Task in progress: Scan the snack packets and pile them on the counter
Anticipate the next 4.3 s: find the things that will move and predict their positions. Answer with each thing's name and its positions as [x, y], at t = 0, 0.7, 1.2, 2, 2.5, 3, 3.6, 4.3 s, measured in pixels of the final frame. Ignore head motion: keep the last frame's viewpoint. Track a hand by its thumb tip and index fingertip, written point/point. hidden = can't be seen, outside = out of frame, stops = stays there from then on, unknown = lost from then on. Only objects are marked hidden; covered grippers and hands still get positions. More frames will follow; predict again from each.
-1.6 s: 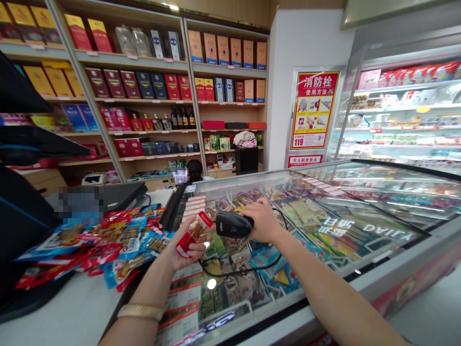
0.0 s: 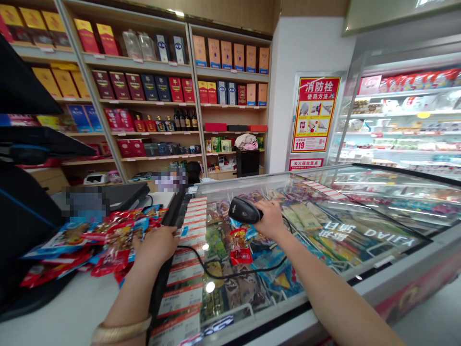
black barcode scanner: [245, 211] [243, 213] [233, 229] [251, 203] [249, 206] [248, 208] [246, 210] [233, 233]
blue snack packet: [180, 233] [177, 231] [195, 236] [229, 228] [241, 229] stops
blue snack packet: [131, 269] [131, 269] [131, 269] [131, 269] [131, 269] [170, 241] [175, 236] [191, 233]
left hand: [181, 235]/[178, 233] [187, 220]/[187, 217] [205, 223]/[206, 224] [230, 229]/[226, 218] [217, 235]/[216, 222] [161, 253]/[162, 243] [177, 222]/[170, 224] [186, 221]/[178, 221]
right hand: [249, 219]/[250, 213] [246, 221]/[247, 216] [237, 237]/[234, 225] [252, 212]/[255, 210] [252, 215]/[252, 210] [251, 216]/[250, 212] [249, 219]/[249, 215] [241, 239]/[238, 231]

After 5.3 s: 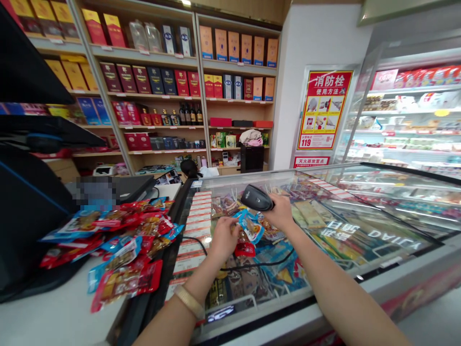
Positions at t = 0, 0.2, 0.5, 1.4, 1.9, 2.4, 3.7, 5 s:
black barcode scanner: [257, 199] [253, 203] [251, 204] [246, 206] [247, 206] [243, 211] [238, 222] [253, 203]
blue snack packet: [250, 226] [252, 226] [266, 235] [266, 235] [266, 235] [266, 235] hidden hidden
red snack packet: [128, 283] [128, 283] [128, 283] [165, 248] [192, 196] [214, 205] [209, 216] [253, 240]
left hand: [238, 226]/[236, 222] [231, 230]/[236, 224] [210, 244]/[213, 228] [163, 250]/[166, 240] [186, 207]/[185, 203] [208, 221]/[208, 207] [207, 215]/[211, 216] [171, 219]/[158, 215]
right hand: [260, 207]/[260, 205] [258, 211]/[257, 206] [256, 213]/[255, 208] [253, 215]/[252, 208] [252, 215]/[251, 208] [246, 220]/[247, 212] [245, 229]/[243, 221] [258, 211]/[257, 205]

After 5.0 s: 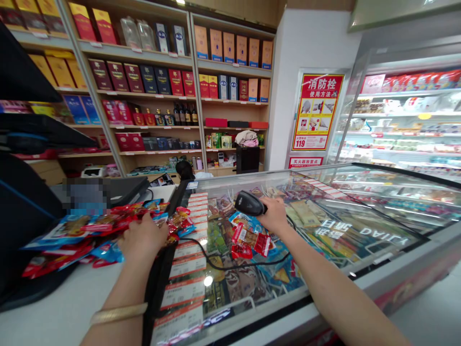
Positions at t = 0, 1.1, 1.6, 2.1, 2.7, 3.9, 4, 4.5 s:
black barcode scanner: [250, 205] [242, 213] [237, 219] [237, 219] [250, 202] [262, 197] [261, 198] [245, 214]
blue snack packet: hidden [201, 216] [212, 216] [207, 214] [213, 216] [232, 234] stops
red snack packet: hidden hidden hidden hidden [179, 220] [175, 212] [178, 208] [194, 210]
left hand: [167, 222]/[153, 218] [210, 224]/[198, 211] [217, 227]/[214, 209] [209, 227]/[210, 208] [216, 224]/[212, 208] [177, 213]/[178, 211] [176, 209]/[178, 211] [192, 207]/[187, 215]
right hand: [255, 212]/[254, 206] [246, 221]/[246, 214] [245, 226]/[241, 219] [245, 226]/[242, 221] [255, 212]/[255, 206] [266, 205]/[268, 202] [264, 206]/[265, 202] [251, 220]/[248, 215]

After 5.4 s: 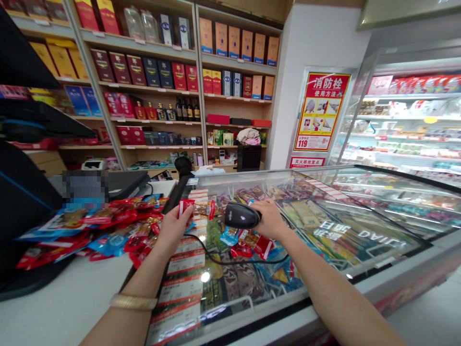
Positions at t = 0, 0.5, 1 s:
black barcode scanner: [243, 216] [274, 191] [271, 194]
red snack packet: [197, 209] [238, 222] [234, 227]
left hand: [196, 205]/[193, 211] [231, 230]/[239, 222] [186, 220]/[183, 207]
right hand: [248, 223]/[245, 214] [277, 199]/[279, 197] [274, 202]/[275, 198]

